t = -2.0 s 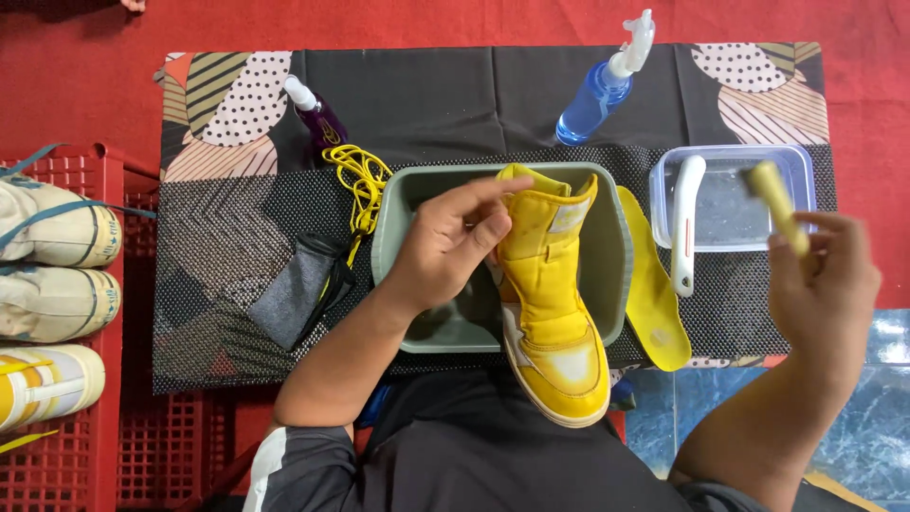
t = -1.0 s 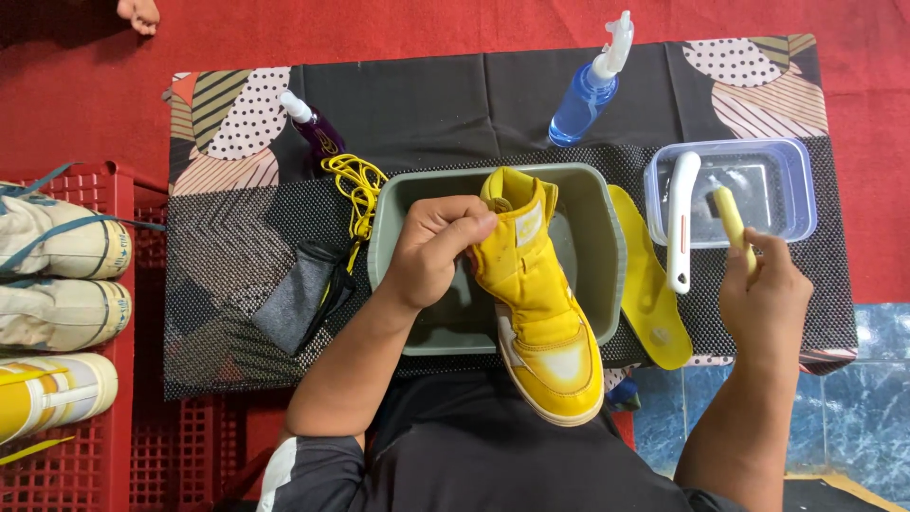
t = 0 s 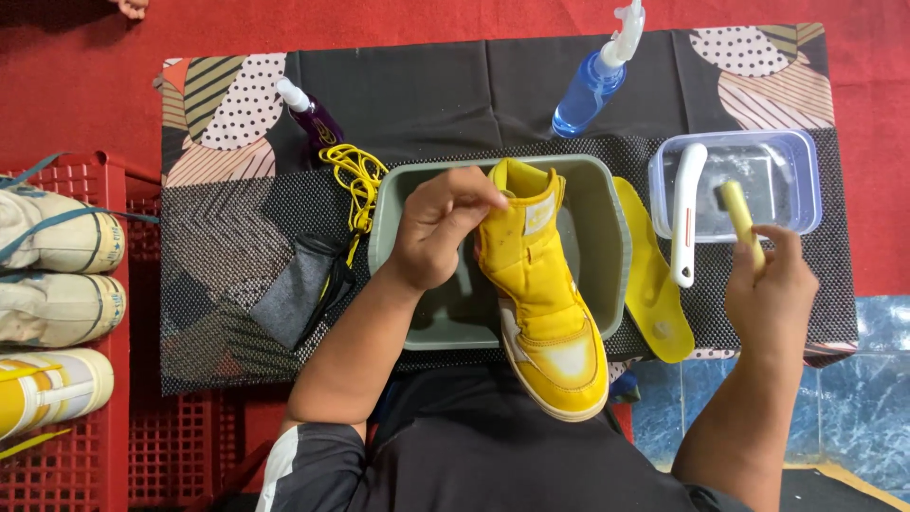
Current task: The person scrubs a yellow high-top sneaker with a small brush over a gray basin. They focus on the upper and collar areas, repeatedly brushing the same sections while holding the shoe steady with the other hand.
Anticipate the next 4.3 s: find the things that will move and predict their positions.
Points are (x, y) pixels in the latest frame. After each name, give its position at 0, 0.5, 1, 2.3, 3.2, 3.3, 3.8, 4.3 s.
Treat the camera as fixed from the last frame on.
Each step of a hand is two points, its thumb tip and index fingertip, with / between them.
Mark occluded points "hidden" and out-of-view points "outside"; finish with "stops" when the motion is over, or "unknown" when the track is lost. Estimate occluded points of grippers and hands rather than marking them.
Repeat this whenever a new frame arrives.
small yellow scrub brush: (744, 223) (748, 229) (755, 226) (763, 232) (544, 257) (550, 249) (549, 248) (558, 225)
left hand: (480, 205)/(495, 207) (473, 234)/(505, 219) (477, 235)/(501, 217) (470, 230)/(504, 211) (478, 219)/(517, 211) (481, 204)/(528, 200) (487, 200)/(524, 201) (491, 199)/(495, 217)
right hand: (749, 243)/(763, 239) (747, 249)/(763, 245) (746, 252)/(758, 246) (751, 256)/(765, 242) (574, 261)/(574, 243) (581, 251)/(582, 233) (584, 248)/(586, 242) (590, 228)/(588, 213)

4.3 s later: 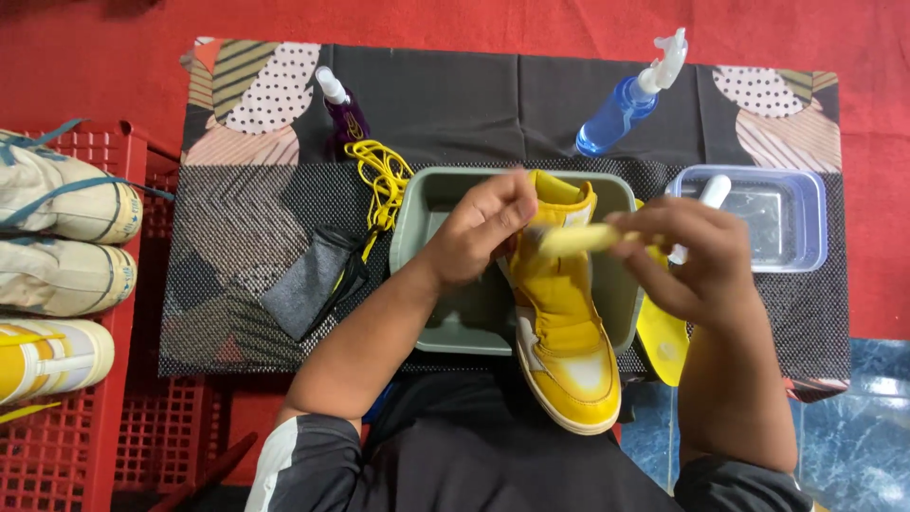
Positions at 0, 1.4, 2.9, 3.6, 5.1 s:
small yellow scrub brush: (589, 238) (566, 273) (577, 242) (564, 271) (594, 226)
left hand: (526, 206)/(526, 225) (526, 203)/(556, 217) stops
right hand: (621, 242)/(621, 228) (592, 283)/(591, 263) (615, 247)/(625, 252) (588, 282)/(591, 272) (618, 230)/(619, 220)

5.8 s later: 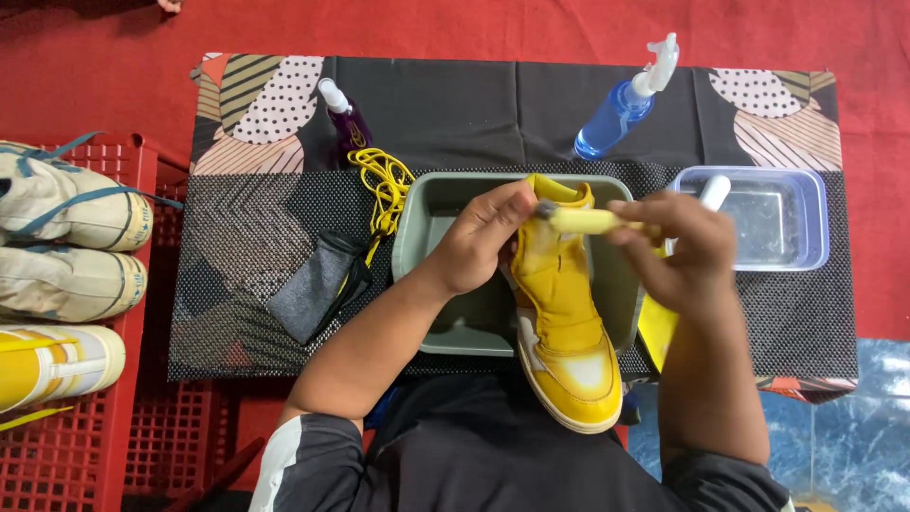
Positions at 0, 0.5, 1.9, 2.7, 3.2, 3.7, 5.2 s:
small yellow scrub brush: (597, 222) (599, 217) (571, 269) (593, 231) (587, 241) (572, 255) (582, 250)
left hand: (522, 202)/(530, 236) (522, 198)/(534, 229) (524, 202)/(532, 237) (524, 201)/(563, 215) (521, 205)/(547, 232) (521, 204)/(554, 227) (522, 212)/(540, 245)
right hand: (613, 229)/(622, 212) (615, 223)/(623, 208) (604, 274)/(602, 270) (617, 234)/(620, 227) (616, 244)/(615, 240) (603, 261)/(604, 252) (627, 259)/(623, 255)

